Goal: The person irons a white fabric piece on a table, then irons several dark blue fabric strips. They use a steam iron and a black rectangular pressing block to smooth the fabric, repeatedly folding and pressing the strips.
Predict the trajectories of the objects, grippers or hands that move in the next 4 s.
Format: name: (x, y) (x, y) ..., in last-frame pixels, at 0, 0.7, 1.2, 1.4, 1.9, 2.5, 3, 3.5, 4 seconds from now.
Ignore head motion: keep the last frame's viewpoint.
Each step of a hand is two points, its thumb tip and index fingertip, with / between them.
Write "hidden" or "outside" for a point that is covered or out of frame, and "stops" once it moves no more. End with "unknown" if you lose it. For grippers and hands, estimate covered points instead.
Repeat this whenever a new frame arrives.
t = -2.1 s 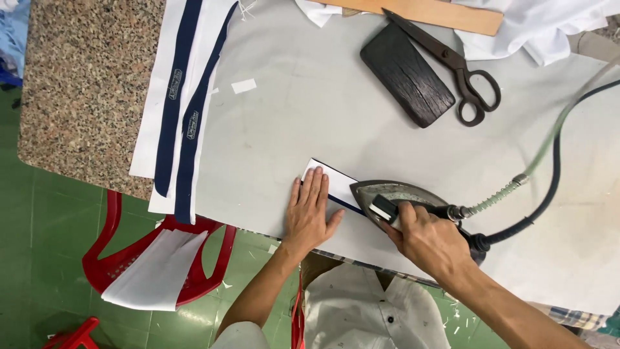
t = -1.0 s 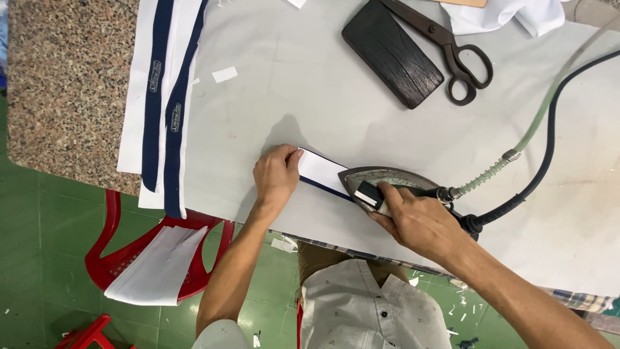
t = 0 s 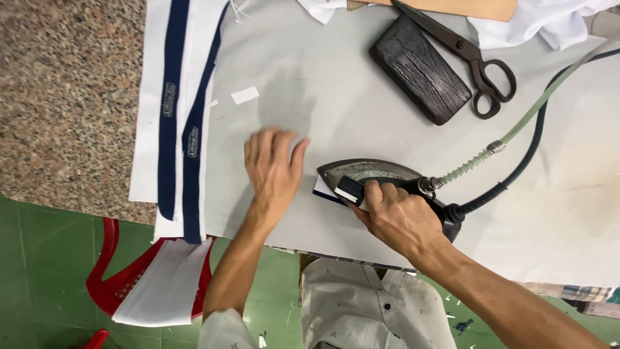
steam iron: (383, 192) (382, 192) (387, 211) (386, 215) (357, 203) (352, 199) (433, 146) (441, 152) (476, 239)
black rectangular pressing block: (419, 71) (381, 84) (398, 283) (439, 247) (435, 239) (435, 232) (335, 188) stops
left hand: (313, 140)/(299, 137) (380, 114)/(406, 73) (414, 288)/(405, 261) (452, 249)/(467, 239) (447, 252)/(458, 234) (445, 247)/(464, 227) (319, 200)/(357, 173) (324, 207)/(355, 175) (327, 207)/(355, 174)
right hand: (357, 207)/(374, 188) (344, 208)/(359, 188) (343, 208)/(362, 190) (341, 211)/(362, 194) (317, 206)/(336, 186) (311, 204)/(328, 184) (392, 130)/(420, 105) (421, 158)/(441, 113) (439, 246)/(447, 215)

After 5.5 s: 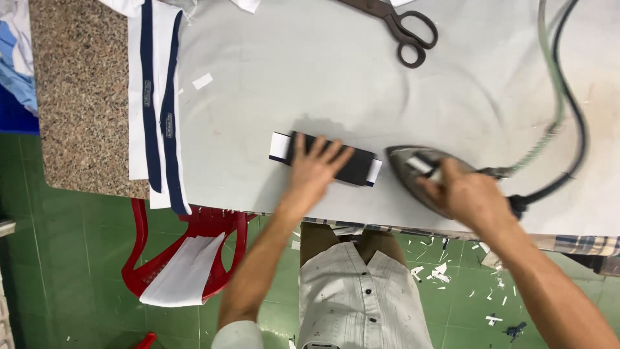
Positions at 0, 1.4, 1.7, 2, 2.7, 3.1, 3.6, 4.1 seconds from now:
steam iron: (446, 182) (522, 138) stops
black rectangular pressing block: (331, 159) (233, 70) stops
white fabric cuff with navy edge: (281, 147) (324, 172) (347, 170) (296, 156) (303, 151) (313, 149) (237, 158) (218, 143)
long white collar with navy band: (170, 116) (170, 116) (170, 116) (170, 116) (170, 116) (170, 116) (170, 116) (174, 82)
left hand: (327, 178)/(352, 150) (341, 177)/(337, 167) (339, 167)/(333, 163) (271, 155)/(269, 159) (281, 158)/(266, 134) (305, 155)/(296, 128) (238, 171)/(233, 163) (178, 77)/(168, 68)
right hand: (422, 185)/(442, 168) (443, 155)/(453, 143) (364, 211)/(377, 162) (344, 169)/(346, 157) (341, 168)/(341, 144) (349, 150)/(350, 121) (291, 120)/(288, 108) (309, 145)/(308, 128)

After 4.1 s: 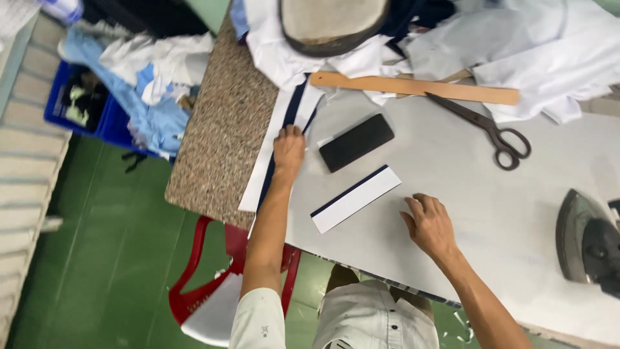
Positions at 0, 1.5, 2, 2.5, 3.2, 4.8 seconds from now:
steam iron: (593, 242) (593, 242) (606, 249) (603, 249) (491, 217) (529, 226)
short navy fabric strip: hidden (320, 124) (384, 187) (375, 186) (262, 138) (273, 160)
short navy fabric strip with white back: hidden hidden (302, 158) (302, 158) (302, 158) (421, 217)
long white collar with navy band: (295, 141) (315, 171) stops
left hand: (302, 138)/(298, 130) (312, 154)/(311, 156) (301, 171)/(279, 158) (403, 223)/(407, 208) (277, 139)/(272, 138) (387, 200)/(383, 185)
right hand: (404, 214)/(408, 200) (442, 245)/(447, 232) (603, 229)/outside (591, 235)/outside (478, 200)/(503, 205) (508, 213)/(534, 212)

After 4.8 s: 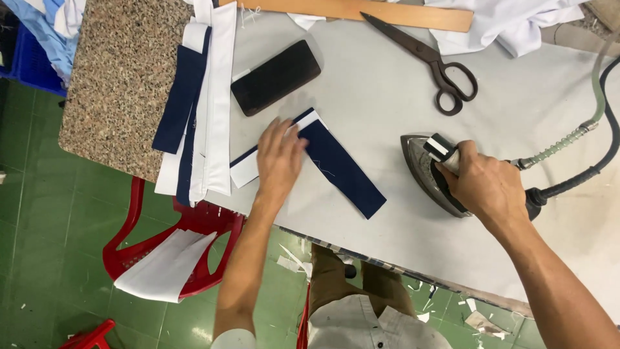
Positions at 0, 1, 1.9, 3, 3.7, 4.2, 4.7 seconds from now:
steam iron: (460, 179) (459, 183) (467, 188) (467, 188) (455, 194) (409, 190) (410, 190)
white fabric cuff with navy edge: (254, 163) (285, 142) (271, 117) stops
short navy fabric strip with white back: (342, 170) (341, 192) (336, 182) (344, 184) stops
left hand: (311, 150)/(307, 132) (284, 160)/(273, 123) (343, 232)/(342, 203) (375, 228)/(387, 183) (362, 214)/(375, 208) (368, 223)/(371, 213) (352, 209)/(342, 177)
right hand: (441, 165)/(469, 163) (440, 169)/(469, 170) (384, 220)/(388, 203) (464, 223)/(499, 188) (431, 189)/(447, 161) (376, 189)/(396, 181) (376, 200)/(400, 184)

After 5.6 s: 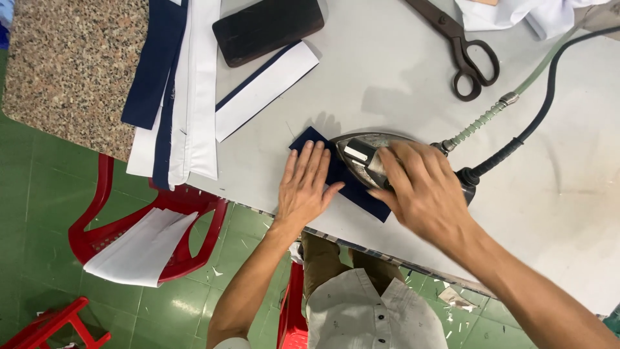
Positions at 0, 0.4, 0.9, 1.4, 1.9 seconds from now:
steam iron: (397, 170) (398, 168) (393, 159) (382, 153) (400, 166)
left hand: (346, 181)/(328, 150) (340, 178)/(324, 146) (344, 185)/(330, 148) (341, 183)/(325, 148) (332, 164)/(317, 133)
right hand: (375, 191)/(383, 150) (392, 187)/(390, 154) (362, 161)/(384, 145) (358, 155)/(372, 142) (366, 169)/(392, 153)

